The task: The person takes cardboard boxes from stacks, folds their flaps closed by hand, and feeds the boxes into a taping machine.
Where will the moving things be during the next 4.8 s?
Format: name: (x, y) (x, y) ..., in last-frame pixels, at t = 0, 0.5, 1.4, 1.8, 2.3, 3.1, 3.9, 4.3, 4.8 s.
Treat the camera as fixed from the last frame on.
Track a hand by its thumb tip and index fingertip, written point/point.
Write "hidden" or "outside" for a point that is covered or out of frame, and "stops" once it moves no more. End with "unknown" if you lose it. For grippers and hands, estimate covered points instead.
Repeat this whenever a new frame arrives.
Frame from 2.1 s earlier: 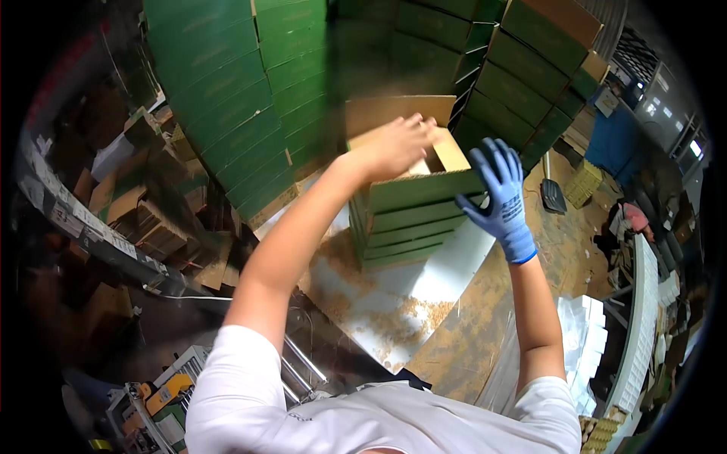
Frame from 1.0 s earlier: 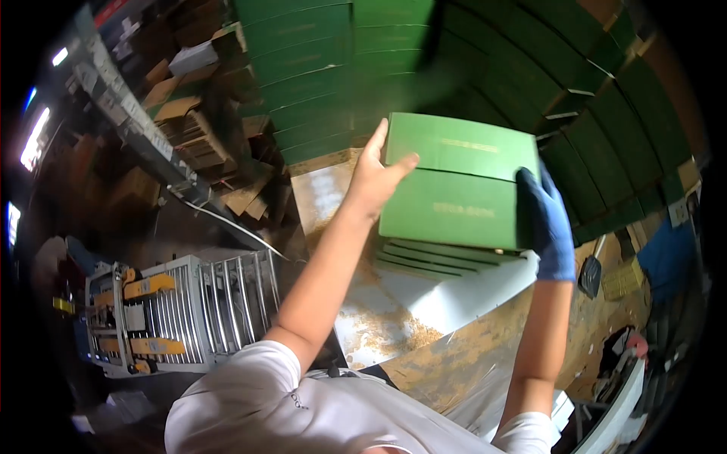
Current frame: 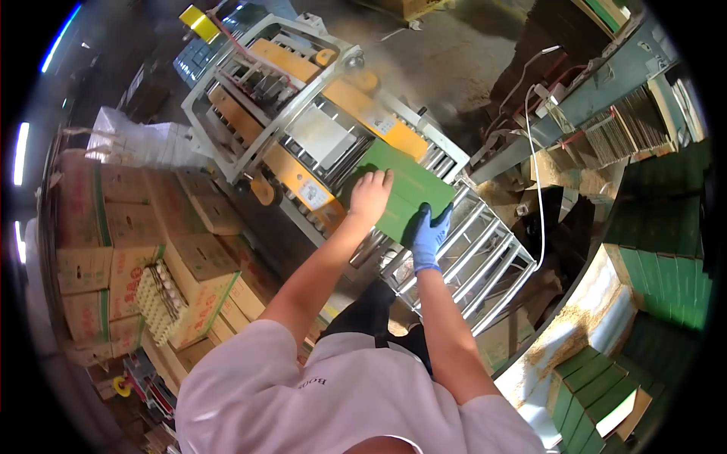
green cardboard box: (398, 193) (435, 213) (402, 216) hidden hidden hidden hidden hidden hidden
green cardboard box: (613, 414) (613, 414) (613, 414) (614, 427) (606, 445) (606, 445) (391, 188) (378, 173) (563, 433)
green cardboard box: (588, 402) (588, 402) (588, 402) (588, 402) (588, 402) (588, 402) (588, 402) (588, 402) (600, 413)
left hand: (384, 189)/(386, 174) (415, 213)/(402, 189) (553, 347)/(568, 331) (603, 436)/(605, 433) (629, 422)/(628, 413) (599, 401)/(617, 362) (404, 208)/(396, 178) (402, 205)/(393, 181) (603, 423)/(611, 422)
right hand: (427, 207)/(451, 203) (420, 209)/(442, 196) (542, 445)/outside outside (597, 449)/(603, 447) (591, 434)/(600, 425) (414, 201)/(431, 206) (410, 250)/(411, 239) (573, 450)/outside

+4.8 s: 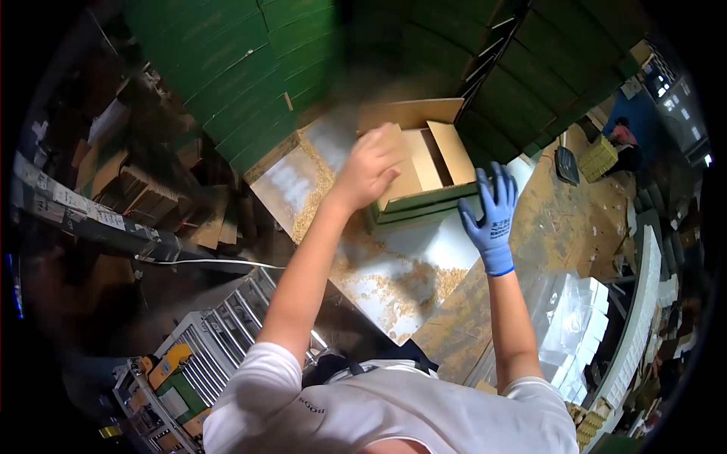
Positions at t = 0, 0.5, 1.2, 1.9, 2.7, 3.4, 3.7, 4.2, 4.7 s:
green cardboard box: (418, 159) (416, 163) (427, 168) (232, 355) (178, 392) (178, 392) (178, 392) hidden hidden
green cardboard box: (421, 211) (421, 211) (421, 211) (421, 211) (421, 211) (407, 181) (412, 178) (411, 183) (313, 259)
left hand: (399, 172)/(405, 149) (348, 127)/(368, 125) (393, 157)/(371, 145) (216, 362)/(205, 359) (213, 370)/(206, 362) (421, 190)/(426, 176) (361, 148)/(351, 137) (382, 189)/(359, 176) (298, 275)/(274, 259)
right hand: (465, 201)/(480, 171) (441, 168)/(453, 135) (475, 133)/(464, 138) (240, 336)/(242, 324) (235, 354)/(237, 341) (420, 197)/(425, 173) (413, 185)/(426, 157) (433, 162)/(441, 166) (372, 229)/(375, 212)

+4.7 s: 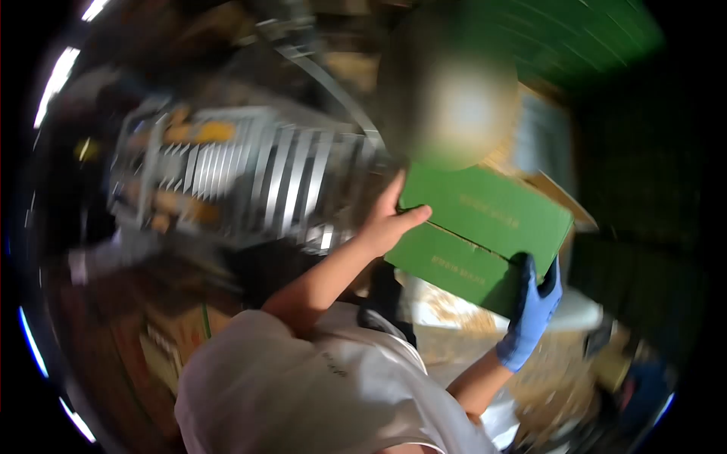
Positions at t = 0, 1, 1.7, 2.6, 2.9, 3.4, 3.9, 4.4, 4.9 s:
green cardboard box: (479, 235) (149, 177) (187, 199) hidden hidden hidden hidden hidden hidden
green cardboard box: (560, 210) (560, 210) (560, 210) (547, 236) (530, 231) (483, 233) (210, 184) (158, 181) (173, 182)
left hand: (427, 210)/(416, 166) (196, 174)/(194, 168) (504, 275)/(526, 237) (553, 213)/(559, 199) (519, 212)/(508, 187) (469, 205)/(448, 162) (219, 174)/(209, 163) (210, 197)/(205, 185) (313, 210)/(319, 209)
right hand: (525, 256)/(536, 243) (235, 176)/(238, 171) (536, 315)/(567, 315) (557, 242)/(581, 243) (565, 234)/(552, 227) (539, 232)/(545, 227) (257, 173)/(273, 167) (220, 177)/(226, 176) (457, 346)/(464, 331)

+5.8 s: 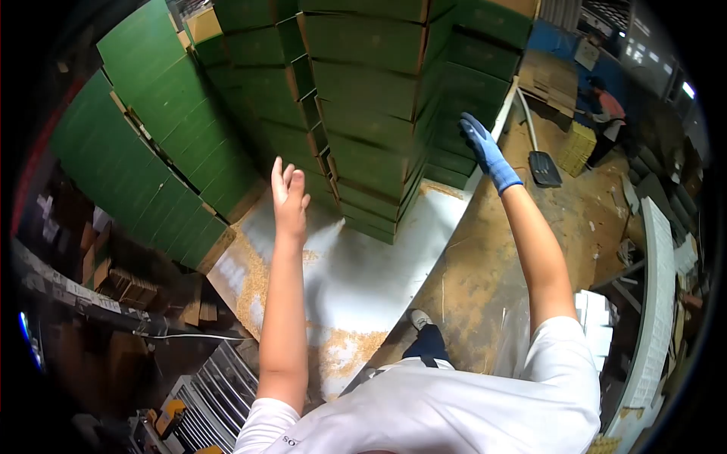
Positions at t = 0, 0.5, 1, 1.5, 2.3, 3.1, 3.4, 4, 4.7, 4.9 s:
stack of green cardboard boxes: (381, 119) (379, 142) (375, 138) (351, 162) (222, 219) (292, 255) stops
green cardboard box: hidden hidden hidden outside (100, 98) (41, 128) (47, 111) hidden hidden outside
green cardboard box: hidden hidden hidden (340, 84) (171, 152) (147, 168) stops
green cardboard box: hidden hidden hidden (357, 142) (206, 202) (199, 217) stops
left hand: (291, 168)/(278, 159) (336, 158)/(326, 155) (324, 166)/(324, 159) (282, 203)/(288, 193) (192, 286)/(200, 275) unknown
right hand: (464, 125)/(462, 117) (424, 168)/(424, 156) (433, 175)/(428, 171) (405, 208)/(406, 207) (306, 274)/(315, 265) (151, 78)/(130, 50) (147, 13)/(135, 20) unknown

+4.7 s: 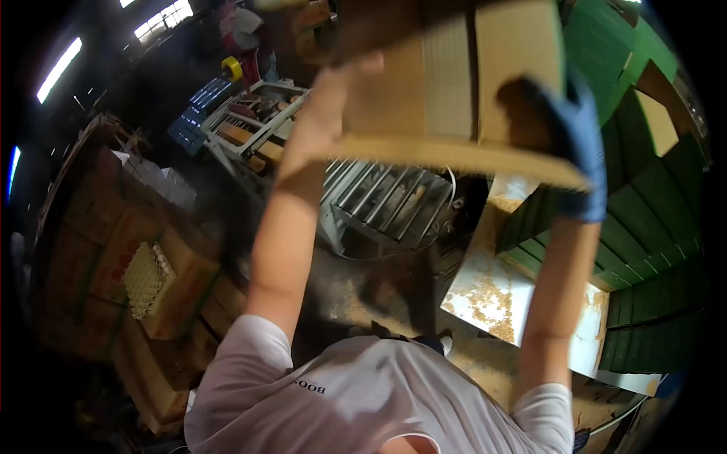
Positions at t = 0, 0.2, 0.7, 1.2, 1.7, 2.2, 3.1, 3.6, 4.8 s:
green cardboard box: (449, 91) (382, 190) (388, 167) (386, 158) (382, 155) (377, 158) (330, 120) hidden hidden
green cardboard box: (665, 142) (665, 142) (665, 142) (665, 142) (665, 142) (665, 142) (665, 142) (659, 158) (657, 139)
left hand: (379, 67)/(383, 65) (359, 193)/(353, 177) (369, 186)/(370, 170) (378, 209)/(384, 190) (382, 204)/(388, 188) (385, 182)/(390, 169) (398, 164)/(405, 151) (664, 144)/(670, 148) (672, 137)/(680, 138)
right hand: (537, 93)/(533, 72) (419, 217)/(426, 208) (404, 203)/(421, 185) (402, 196)/(404, 164) (400, 183)/(408, 177) (394, 198)/(416, 193) (461, 190)/(475, 188) unknown

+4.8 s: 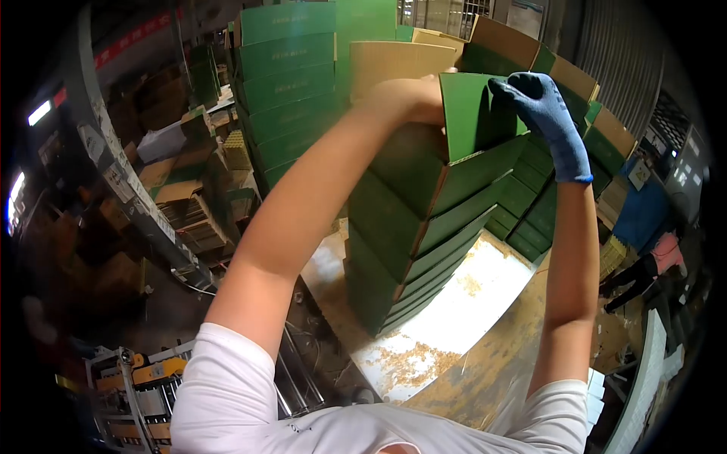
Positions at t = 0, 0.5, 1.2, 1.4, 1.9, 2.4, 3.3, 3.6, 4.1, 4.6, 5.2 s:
green cardboard box: (437, 125) (442, 136) (468, 138) (455, 175) (424, 177) (151, 377) (164, 390) (150, 406) hidden hidden hidden
green cardboard box: (424, 202) (424, 202) (424, 202) (424, 202) (424, 202) (424, 202) (424, 202) (424, 202) (433, 191) (451, 200) (387, 216)
left hand: (463, 112)/(471, 95) (405, 56)/(371, 51) (452, 202)/(411, 126) (418, 214)/(388, 157) (351, 234)/(336, 178) (204, 380)/(204, 378) (198, 392)/(189, 382) (263, 339)/(260, 309) (462, 176)/(463, 173) (434, 196)/(406, 161) (329, 315)/(325, 284)
right hand: (494, 89)/(502, 97) (480, 105)/(506, 96) (543, 36)/(539, 49) (538, 56)/(529, 63) (479, 47)/(473, 48) (256, 324)/(271, 320) (201, 396)/(209, 393) (396, 367)/(404, 353) (487, 207)/(506, 163) (472, 182)/(502, 133) (518, 129)/(507, 112)

